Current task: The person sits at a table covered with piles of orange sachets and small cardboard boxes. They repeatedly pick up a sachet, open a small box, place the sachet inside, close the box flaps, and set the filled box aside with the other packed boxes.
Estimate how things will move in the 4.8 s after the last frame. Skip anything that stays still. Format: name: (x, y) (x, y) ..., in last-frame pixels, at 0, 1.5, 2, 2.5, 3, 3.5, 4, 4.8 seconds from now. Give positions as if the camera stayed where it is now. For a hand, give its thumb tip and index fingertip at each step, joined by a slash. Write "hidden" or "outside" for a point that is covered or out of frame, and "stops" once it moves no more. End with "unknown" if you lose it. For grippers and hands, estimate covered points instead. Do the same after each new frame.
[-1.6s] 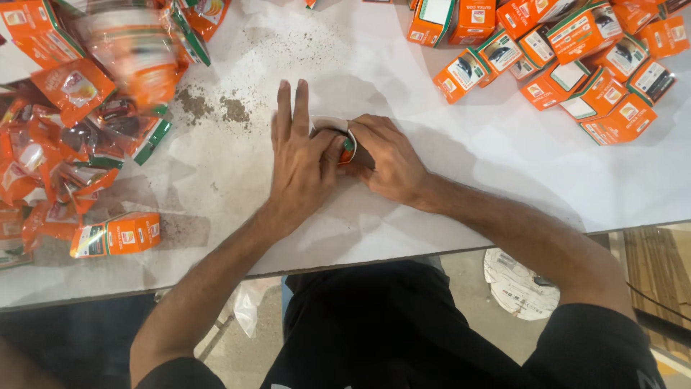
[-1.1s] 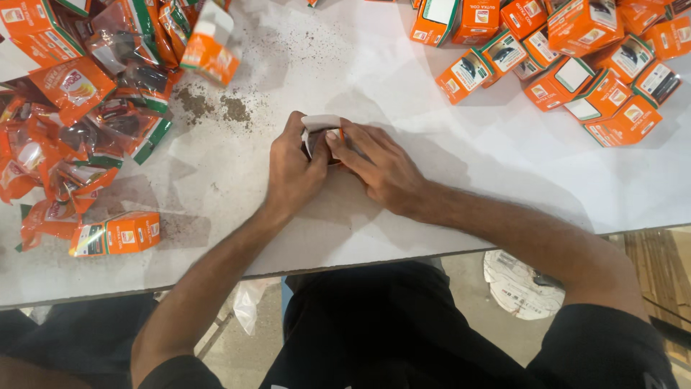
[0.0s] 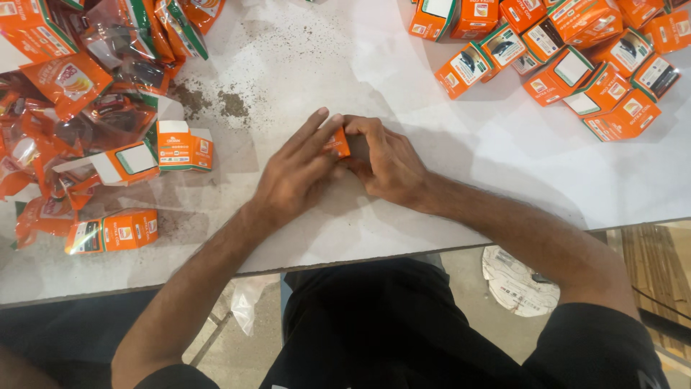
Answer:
small orange cardboard box: (336, 142) (448, 42) stops
small orange cardboard box: (184, 146) (334, 130) (341, 131) (336, 132) (336, 136) (340, 141) (343, 134) (418, 64)
small orange cardboard box: (112, 231) (112, 231) (112, 231) (112, 231) (112, 231) (112, 231) (112, 231) (350, 133)
orange and green sachet: hidden (239, 38) (336, 127) (340, 134) (333, 138) hidden hidden hidden
orange and green sachet: hidden (272, 80) (258, 102) stops
left hand: (340, 167)/(329, 158) (267, 85)/(269, 61) (332, 157)/(338, 147) (335, 127)/(312, 104) (318, 122)/(328, 123) (336, 161)/(335, 141) (314, 176)/(319, 150) (338, 154)/(324, 103)
right hand: (349, 166)/(353, 128) (346, 156)/(344, 109) (354, 164)/(347, 116) (349, 161)/(355, 107) (352, 158)/(340, 132) (355, 161)/(367, 132) (348, 154)/(340, 116) (353, 164)/(365, 84)

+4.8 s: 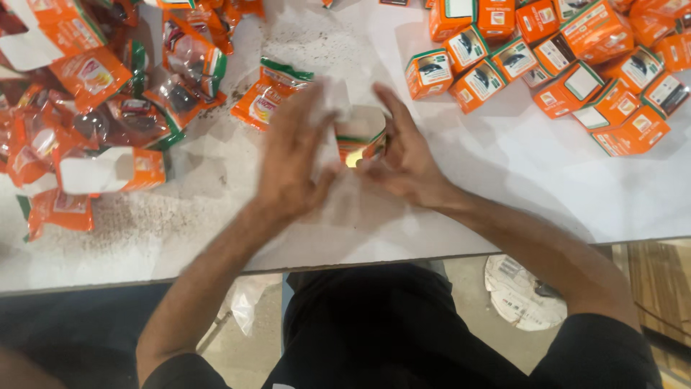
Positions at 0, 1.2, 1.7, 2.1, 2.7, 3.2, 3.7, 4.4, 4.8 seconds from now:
small orange cardboard box: (360, 137) (342, 151) (337, 144) (340, 146) (343, 155) (349, 151) (389, 49) stops
small orange cardboard box: (117, 171) (117, 171) (117, 171) (117, 171) (117, 171) (117, 171) (246, 177) (341, 151) (338, 154)
orange and green sachet: (270, 94) (348, 147) (340, 150) (345, 151) hidden hidden hidden hidden hidden
orange and green sachet: (193, 55) (193, 55) (193, 55) (193, 55) (193, 55) (193, 55) (193, 55) (273, 149) (344, 156)
left hand: (346, 158)/(336, 107) (345, 159)/(337, 147) (334, 135)/(333, 133) (322, 144)/(330, 137) (341, 171)/(342, 147) (342, 182)/(336, 169) (277, 188)/(269, 179) (285, 163)/(260, 145) (342, 166)/(338, 146)
right hand: (361, 168)/(376, 91) (348, 178)/(351, 127) (350, 172)/(351, 131) (351, 169)/(342, 138) (359, 170)/(362, 141) (358, 169)/(353, 130) (329, 204)/(324, 135) (344, 181)/(349, 135) (344, 182)/(347, 135)

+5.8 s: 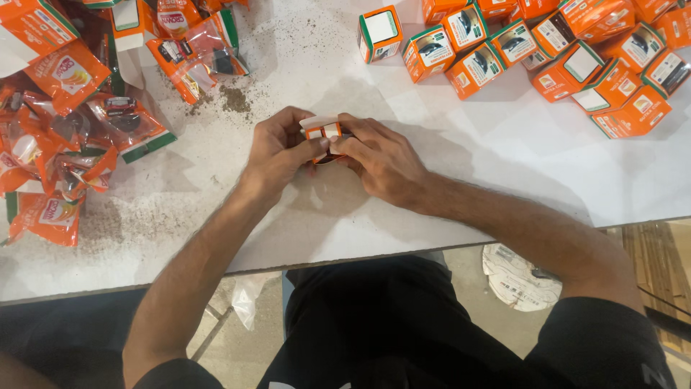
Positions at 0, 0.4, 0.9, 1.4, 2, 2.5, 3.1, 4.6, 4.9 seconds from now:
small orange cardboard box: (324, 140) (332, 148) (331, 142) outside stops
small orange cardboard box: hidden hidden hidden hidden (341, 147) (343, 145) (330, 137) (338, 139) (398, 55)
orange and green sachet: (199, 56) (199, 56) (199, 56) (199, 56) (246, 73) (344, 141) (336, 139) hidden hidden
left hand: (324, 142)/(322, 128) (332, 165)/(330, 143) (330, 174)/(323, 152) unknown
right hand: (340, 163)/(335, 143) (348, 163)/(350, 136) (347, 156)/(336, 116) (349, 136)/(368, 70) (344, 171)/(338, 123) (352, 168)/(349, 124) (348, 166)/(354, 118) (351, 165)/(345, 105) (385, 89)/(400, 43)

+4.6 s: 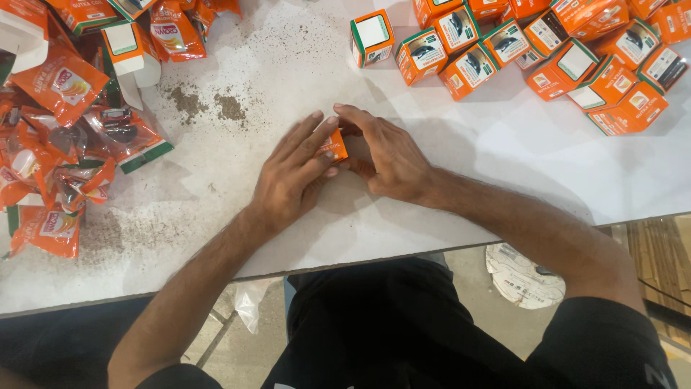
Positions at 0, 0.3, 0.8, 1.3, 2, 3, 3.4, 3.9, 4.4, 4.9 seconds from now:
small orange cardboard box: (334, 144) (390, 59) hidden hidden hidden hidden hidden hidden hidden hidden
small orange cardboard box: hidden hidden (347, 123) (335, 131) (335, 140) (333, 140) (339, 147) (341, 144) (396, 19) (403, 22)
small orange cardboard box: (128, 50) (128, 50) (128, 50) (128, 50) (128, 50) (128, 50) (128, 50) (128, 50) (157, 73) (321, 119)
orange and green sachet: (175, 33) (175, 33) (175, 33) (233, 72) (339, 148) (334, 144) hidden hidden hidden hidden
orange and green sachet: hidden hidden (228, 14) (228, 14) (228, 14) (228, 14) (228, 14) (228, 14) (228, 14) (247, 7)
left hand: (335, 169)/(328, 161) (248, 77)/(227, 29) (330, 121)/(317, 90) (222, 79)/(225, 41) (338, 157)/(336, 136) (325, 136)/(332, 131) (333, 162)/(338, 137) (341, 177)/(339, 157) (159, 77)/(148, 58) (243, 42)/(250, 6)
right hand: (348, 168)/(340, 110) (379, 93)/(392, 47) (348, 150)/(352, 85) (343, 160)/(347, 108) (344, 170)/(343, 125) (347, 162)/(335, 135) (350, 165)/(359, 136) (344, 169)/(347, 120) (377, 60)/outside (339, 147)/(338, 99)

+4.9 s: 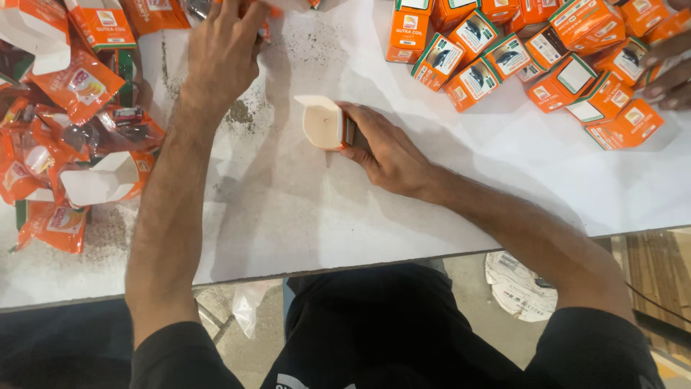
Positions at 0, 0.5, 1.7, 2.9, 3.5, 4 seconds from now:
small orange cardboard box: (327, 124) (340, 143) (327, 136) (337, 144) (404, 80) (404, 80)
small orange cardboard box: (108, 179) (108, 179) (108, 179) (108, 179) (186, 168) (327, 159)
orange and green sachet: (259, 16) (331, 158) (324, 140) hidden hidden hidden
orange and green sachet: (132, 130) (132, 130) (132, 130) (132, 130) (132, 130) (159, 122)
left hand: (252, 49)/(261, 15) (323, 165)/(305, 168) (327, 150)/(322, 130) (333, 165)/(332, 159) (233, 176)/(214, 165) (184, 124)/(150, 96)
right hand: (343, 153)/(343, 106) (352, 168)/(346, 123) (348, 160)/(334, 125) (351, 164)/(345, 127) (324, 180)/(320, 116) (333, 186)/(331, 137)

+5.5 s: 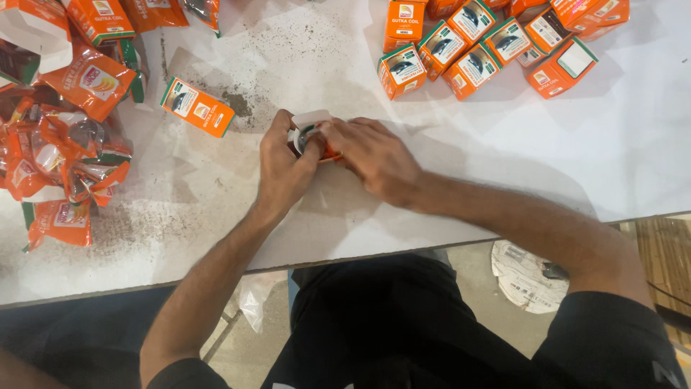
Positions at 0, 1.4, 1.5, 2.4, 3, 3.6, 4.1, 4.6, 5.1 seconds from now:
small orange cardboard box: (315, 139) (330, 146) (321, 146) hidden hidden hidden hidden hidden hidden
small orange cardboard box: (199, 107) (199, 107) (199, 107) (329, 115) (329, 123) (327, 131) (326, 133) (326, 134) (333, 142)
orange and green sachet: (203, 13) (203, 13) (203, 13) (290, 94) (342, 143) (333, 136) (327, 134) (325, 139) hidden
left hand: (317, 132)/(303, 133) (328, 170)/(321, 159) (313, 177)/(313, 152) unknown
right hand: (342, 161)/(326, 123) (336, 168)/(331, 129) (340, 160)/(325, 125) (337, 150)/(342, 103) (340, 161)/(337, 123) (338, 163)/(336, 115) (336, 166)/(339, 115) (340, 164)/(330, 129) (343, 159)/(352, 129)

